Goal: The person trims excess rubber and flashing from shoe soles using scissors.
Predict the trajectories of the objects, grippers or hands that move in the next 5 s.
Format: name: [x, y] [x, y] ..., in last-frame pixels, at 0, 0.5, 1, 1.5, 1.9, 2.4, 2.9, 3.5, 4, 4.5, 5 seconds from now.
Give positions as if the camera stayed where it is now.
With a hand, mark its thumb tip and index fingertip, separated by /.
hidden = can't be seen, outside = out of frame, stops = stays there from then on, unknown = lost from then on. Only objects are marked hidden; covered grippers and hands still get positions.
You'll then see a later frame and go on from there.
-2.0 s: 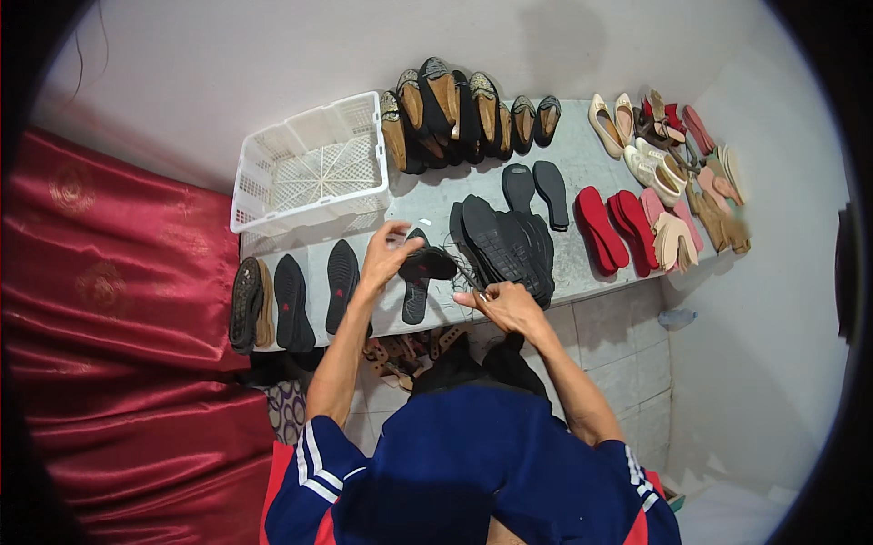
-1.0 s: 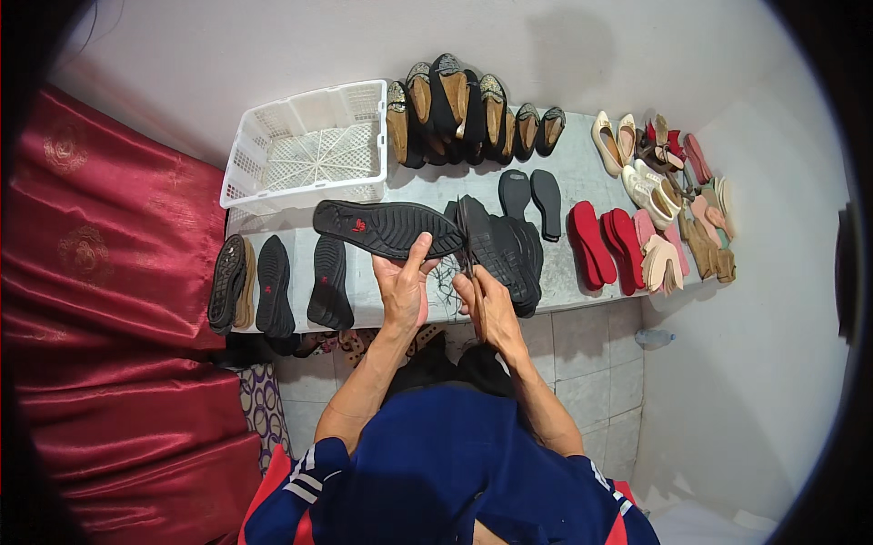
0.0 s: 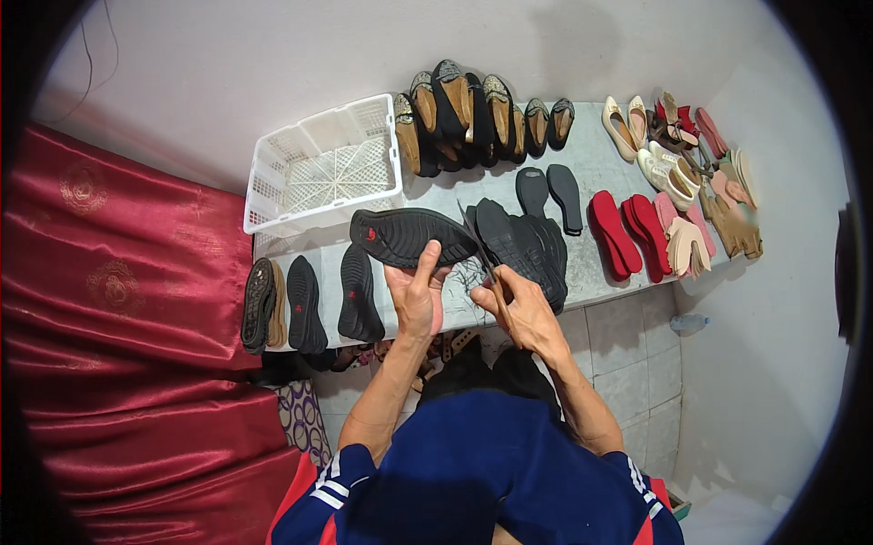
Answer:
black rubber sole with red logo: [412, 237] [410, 232] [423, 232] [426, 228] [431, 230] [434, 237] [448, 244] [443, 246] [450, 250] stops
large scissors with brown handles: [488, 270] [488, 270] [499, 271] [501, 276] [503, 283] [507, 287] [508, 292] [505, 300] [509, 300] [509, 304] [514, 309]
left hand: [434, 244]/[416, 231] [430, 244]/[414, 228] [445, 246]/[436, 228] [446, 247]/[440, 226] [453, 256]/[447, 234] [458, 270]/[454, 243] [464, 298]/[463, 247] [446, 251]/[446, 223] [451, 252]/[450, 222] [456, 251]/[454, 222] [456, 246]/[452, 218]
right hand: [468, 292]/[500, 300] [470, 298]/[510, 307] [479, 309]/[521, 317] [482, 310]/[525, 315] [482, 307]/[518, 310] [487, 318]/[527, 323] [492, 317]/[527, 323] [498, 332]/[510, 329] [500, 326]/[514, 330] [496, 320]/[503, 328] [496, 314]/[511, 323]

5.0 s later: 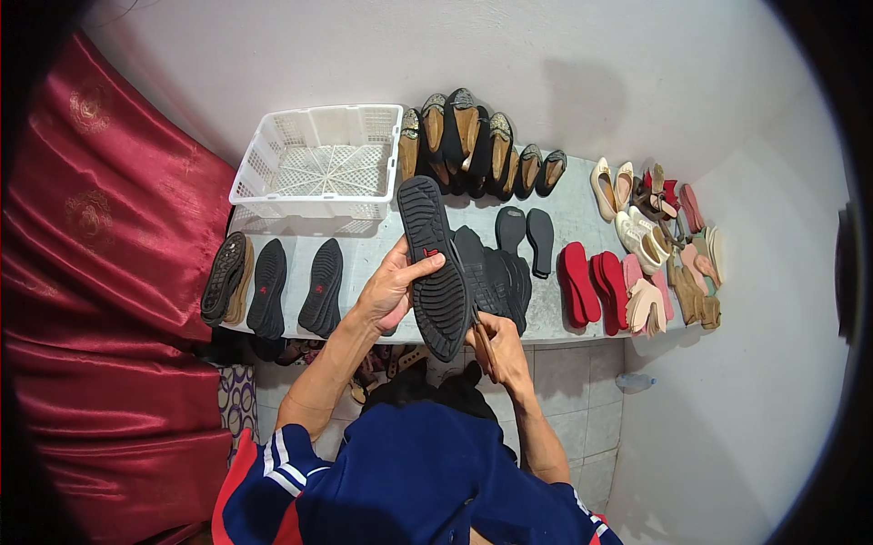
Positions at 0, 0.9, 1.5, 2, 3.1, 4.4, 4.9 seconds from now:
black rubber sole with red logo: [435, 267] [442, 285] [451, 302] [453, 318] [392, 255] stops
large scissors with brown handles: [479, 331] hidden hidden hidden [462, 316] stops
left hand: [440, 260]/[441, 234] [435, 263]/[435, 241] [439, 273]/[436, 250] [440, 282]/[439, 260] [418, 279]/[396, 224] [415, 284]/[403, 219] [413, 288]/[408, 224]
right hand: [462, 332]/[473, 344] [460, 335]/[463, 326] [463, 335]/[470, 324] [462, 327]/[481, 331] [438, 329]/[461, 323] [433, 344]/[482, 343] [440, 348]/[489, 345]

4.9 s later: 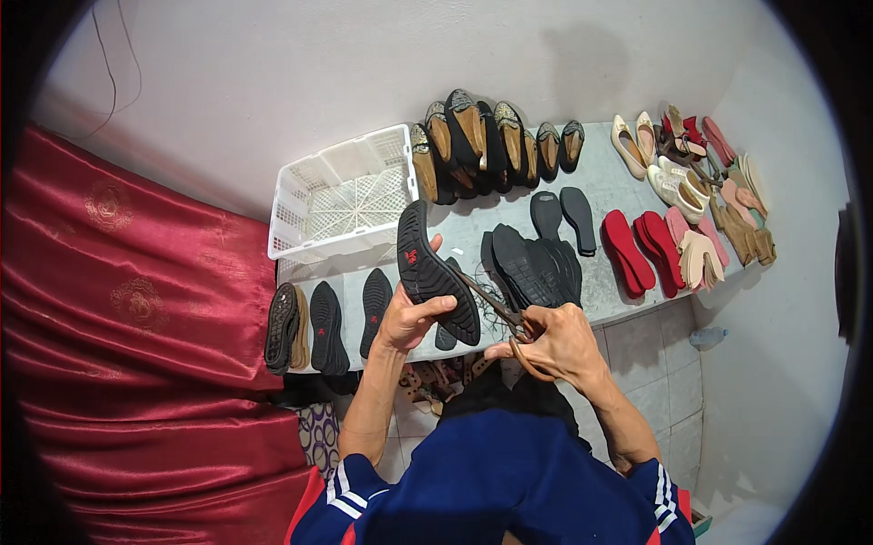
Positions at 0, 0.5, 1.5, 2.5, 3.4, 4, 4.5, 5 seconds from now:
black rubber sole with red logo: [432, 275] [444, 291] [432, 287] [402, 316] [373, 314] [370, 313] [379, 309] [378, 313]
black rubber sole with red logo: [446, 334] [446, 334] [446, 334] [446, 334] [446, 334] [446, 334] [446, 334] [444, 300]
large scissors with brown handles: [507, 317] [513, 299] [509, 334] [543, 281] [536, 311] [535, 320] stops
left hand: [453, 303]/[435, 242] [477, 310]/[461, 259] [462, 304]/[458, 276] [400, 331]/[395, 324] [368, 334]/[361, 343] [394, 302]/[355, 289] [401, 330]/[367, 291] [456, 326]/[449, 312]
right hand: [491, 356]/[540, 342] [490, 322]/[512, 319] [493, 349]/[520, 360] [521, 294]/[531, 304] [519, 326]/[530, 338] [518, 332]/[530, 344] stops

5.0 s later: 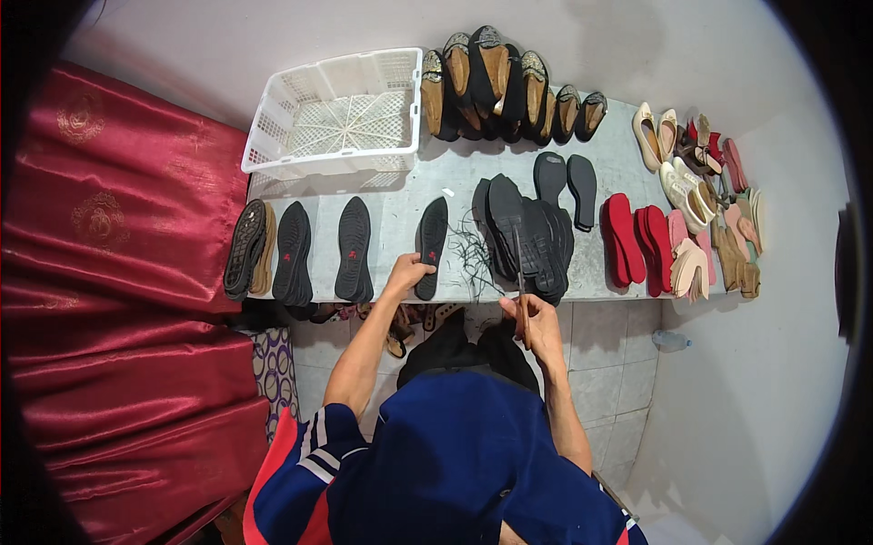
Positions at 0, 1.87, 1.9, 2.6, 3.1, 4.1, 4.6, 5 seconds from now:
black rubber sole with red logo: [431, 247] [476, 215] [477, 215] [462, 224] [468, 237] [484, 259] [482, 270] [483, 249]
large scissors with brown handles: [521, 289] [508, 280] [508, 280] [507, 290] [515, 310] [520, 295] [516, 287] [502, 268]
left hand: [433, 271]/[426, 255] [457, 237]/[445, 181] [458, 238]/[447, 182] [461, 220]/[446, 177] [481, 239]/[469, 194] [485, 248]/[483, 218] [466, 235]/[467, 217] [465, 245]/[463, 218]
right hand: [502, 299]/[513, 317] [476, 315]/[524, 315] [476, 315]/[524, 315] [492, 315]/[503, 312] [501, 298]/[512, 305] [512, 288]/[522, 297] [502, 302]/[515, 323] [473, 300]/[508, 296]

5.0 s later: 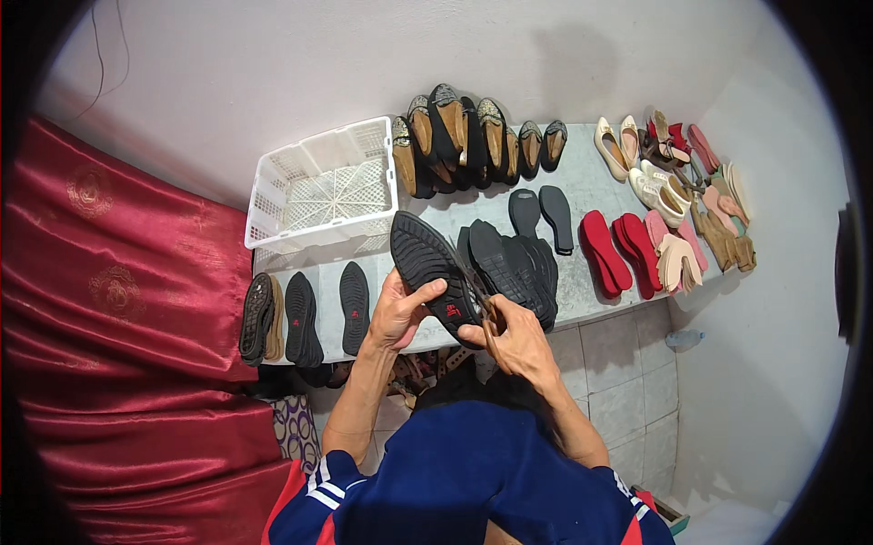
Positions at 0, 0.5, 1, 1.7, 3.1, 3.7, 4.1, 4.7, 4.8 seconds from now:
black rubber sole with red logo: [436, 277] [435, 276] [434, 281] [438, 282] [458, 306] [457, 312] [443, 307] [430, 317] [429, 316]
large scissors with brown handles: [482, 300] [479, 291] [484, 305] [482, 301] [494, 295] [493, 293] [495, 295] [514, 308] [514, 309]
left hand: [444, 285]/[439, 262] [445, 291]/[445, 265] [423, 265]/[432, 256] [431, 270]/[438, 260] [462, 281]/[468, 269] [464, 290]/[468, 279] [457, 289]/[462, 277] [448, 310]/[447, 303] [446, 311]/[445, 300]
right hand: [459, 332]/[494, 325] [452, 328]/[499, 317] [460, 340]/[504, 332] [456, 338]/[504, 327] [469, 323]/[505, 325] [472, 320]/[508, 323] [476, 325]/[525, 329] [505, 343]/[547, 332] [503, 341]/[549, 332]

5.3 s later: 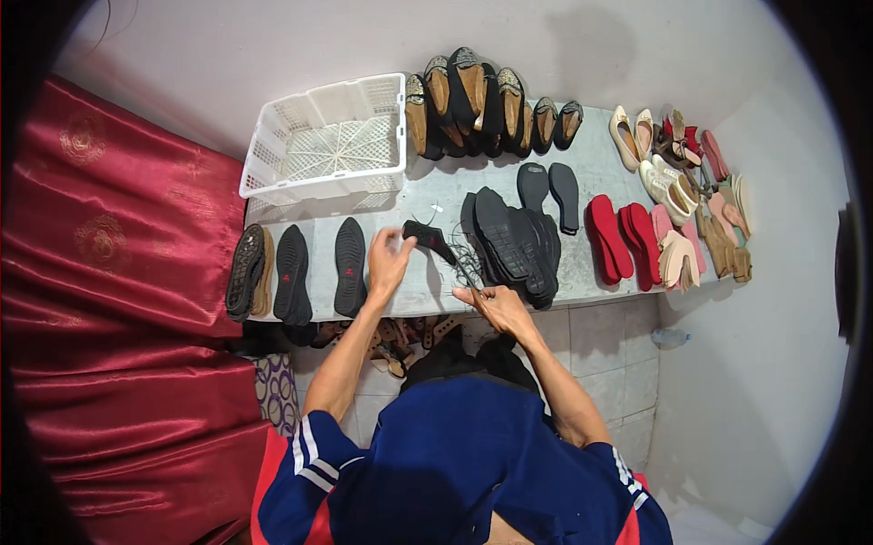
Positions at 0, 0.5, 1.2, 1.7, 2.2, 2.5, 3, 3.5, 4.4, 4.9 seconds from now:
black rubber sole with red logo: [430, 241] [450, 246] [410, 209] [418, 210] [413, 210] [414, 210] [426, 218] [435, 218] [439, 221] [433, 239]
large scissors with brown handles: [472, 283] [493, 292] [473, 275] [482, 262] [484, 256] [488, 267] [491, 268] [495, 264] [499, 262] [493, 285]
left hand: [429, 252]/[417, 231] [443, 245]/[444, 235] [422, 220]/[411, 194] [429, 223]/[416, 197] [426, 224]/[415, 194] [424, 224]/[415, 195] [437, 237]/[425, 203] [445, 241]/[437, 205] [451, 253]/[447, 219] [437, 237]/[433, 208]
right hand: [459, 293]/[488, 315] [480, 292]/[493, 319] [463, 293]/[471, 303] [461, 281]/[483, 291] [458, 289]/[497, 301] [462, 301]/[505, 311] [464, 298]/[507, 307] [470, 292]/[511, 304] [477, 289]/[523, 297] [486, 313]/[496, 311]

